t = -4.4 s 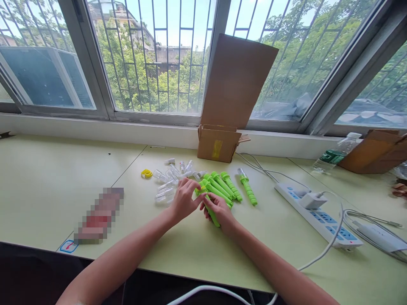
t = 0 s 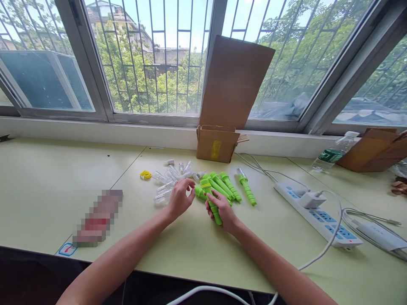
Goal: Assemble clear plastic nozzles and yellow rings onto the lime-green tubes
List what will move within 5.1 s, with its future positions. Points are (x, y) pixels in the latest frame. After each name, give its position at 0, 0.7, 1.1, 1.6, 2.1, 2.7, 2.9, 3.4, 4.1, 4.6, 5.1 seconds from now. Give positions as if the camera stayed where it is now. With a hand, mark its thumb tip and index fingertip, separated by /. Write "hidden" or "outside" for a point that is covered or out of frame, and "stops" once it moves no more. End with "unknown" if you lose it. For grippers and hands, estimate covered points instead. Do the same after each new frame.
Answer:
lime-green ribbed tube: (212, 203) (213, 203) (212, 203) (212, 204) (212, 203) (211, 203) (212, 203) (212, 203) (212, 203) (204, 201) (202, 201)
yellow ring: (207, 187) (206, 187) (206, 187) (206, 188) (206, 187) (205, 187) (205, 187) (205, 187) (206, 187) (198, 194) (197, 196)
white nozzle insert: hidden hidden hidden hidden hidden hidden (188, 176) (189, 177) (190, 179) (184, 187) (185, 188)
left hand: (193, 189)/(195, 188) (194, 190)/(195, 188) (195, 190)/(196, 189) (194, 191)/(196, 189) (190, 189)/(190, 185) (190, 189)/(190, 183) (191, 188)/(189, 182) (190, 189)/(190, 186) (191, 184)/(193, 182) (183, 175)/(181, 180) (181, 178)/(179, 182)
right hand: (207, 194)/(207, 196) (208, 194)/(206, 194) (207, 194)/(207, 197) (207, 194)/(206, 197) (207, 194)/(206, 197) (206, 194)/(207, 198) (206, 194)/(207, 198) (206, 194)/(207, 198) (207, 195)/(206, 196) (200, 204)/(199, 201) (199, 206)/(198, 198)

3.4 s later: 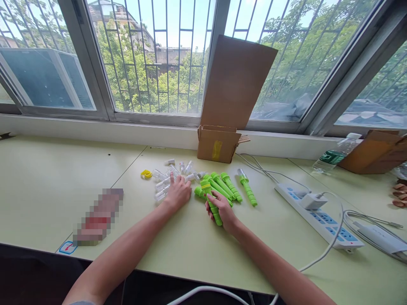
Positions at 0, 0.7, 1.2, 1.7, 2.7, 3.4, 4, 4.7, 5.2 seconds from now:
lime-green ribbed tube: (212, 203) (212, 203) (205, 201) (203, 201) (202, 203) (203, 203) (207, 199) stops
yellow ring: (206, 187) (207, 187) (199, 194) (197, 196) (196, 199) (196, 199) (201, 194) (204, 191) (204, 191)
white nozzle insert: (190, 177) (191, 179) (185, 187) (186, 188) (187, 190) (187, 191) (192, 182) (196, 179) (195, 179)
left hand: (191, 189)/(190, 186) (191, 184)/(194, 182) (184, 175)/(182, 180) (182, 178)/(180, 182) (182, 176)/(181, 182) (190, 181)/(187, 188) (182, 179)/(184, 177) (179, 189)/(180, 186) (170, 195)/(171, 187)
right hand: (207, 195)/(207, 198) (207, 195)/(206, 196) (200, 204)/(200, 201) (200, 206)/(198, 198) (199, 209)/(196, 201) (199, 209)/(197, 200) (203, 204)/(202, 197) (205, 202)/(206, 196) (205, 202)/(205, 196)

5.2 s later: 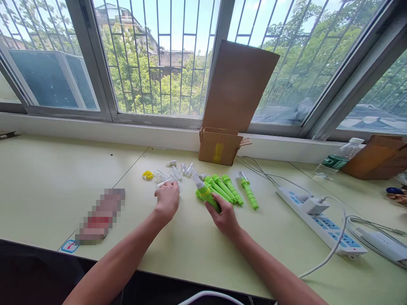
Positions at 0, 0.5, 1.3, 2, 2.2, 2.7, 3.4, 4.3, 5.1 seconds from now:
yellow ring: (205, 193) (206, 193) (205, 193) (204, 194) (204, 194) (201, 196) stops
white nozzle insert: (197, 180) (197, 180) (197, 181) (197, 181) (196, 181) (192, 186) (192, 193) stops
clear plastic nozzle cap: (164, 184) (169, 180) (179, 172) (175, 174) (175, 175) (179, 180) (187, 189) stops
left hand: (171, 197)/(173, 188) (170, 194)/(170, 188) (185, 178)/(182, 166) (181, 171)/(179, 168) (181, 171)/(179, 172) (183, 174)/(181, 178) (190, 182)/(189, 184) stops

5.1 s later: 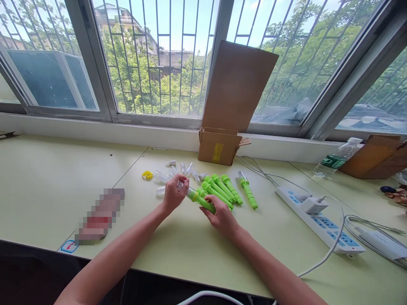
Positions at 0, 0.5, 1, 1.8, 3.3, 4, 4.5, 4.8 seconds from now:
left hand: (188, 181)/(187, 183) (188, 182)/(187, 182) (186, 178)/(186, 182) (186, 180)/(186, 182) (186, 181)/(178, 193) (187, 179)/(183, 191) (186, 179)/(179, 191) (186, 179)/(180, 191)
right hand: (202, 208)/(203, 201) (203, 206)/(202, 209) (205, 204)/(204, 198) (203, 206)/(202, 202) (201, 209)/(200, 216) (206, 205)/(203, 196) (201, 209)/(198, 199) (199, 210)/(195, 203)

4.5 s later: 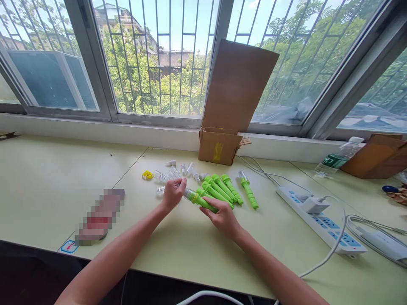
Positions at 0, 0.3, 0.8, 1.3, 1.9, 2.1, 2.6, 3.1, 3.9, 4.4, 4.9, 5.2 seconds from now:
right hand: (202, 209)/(199, 199) (200, 211)/(196, 203) (201, 211)/(197, 212) (208, 204)/(205, 195) (202, 210)/(198, 202) (202, 211)/(197, 210) (201, 210)/(197, 207) (209, 203)/(205, 194) (203, 211)/(198, 213) (203, 209)/(200, 201) (205, 207)/(202, 197) (202, 210)/(201, 199)

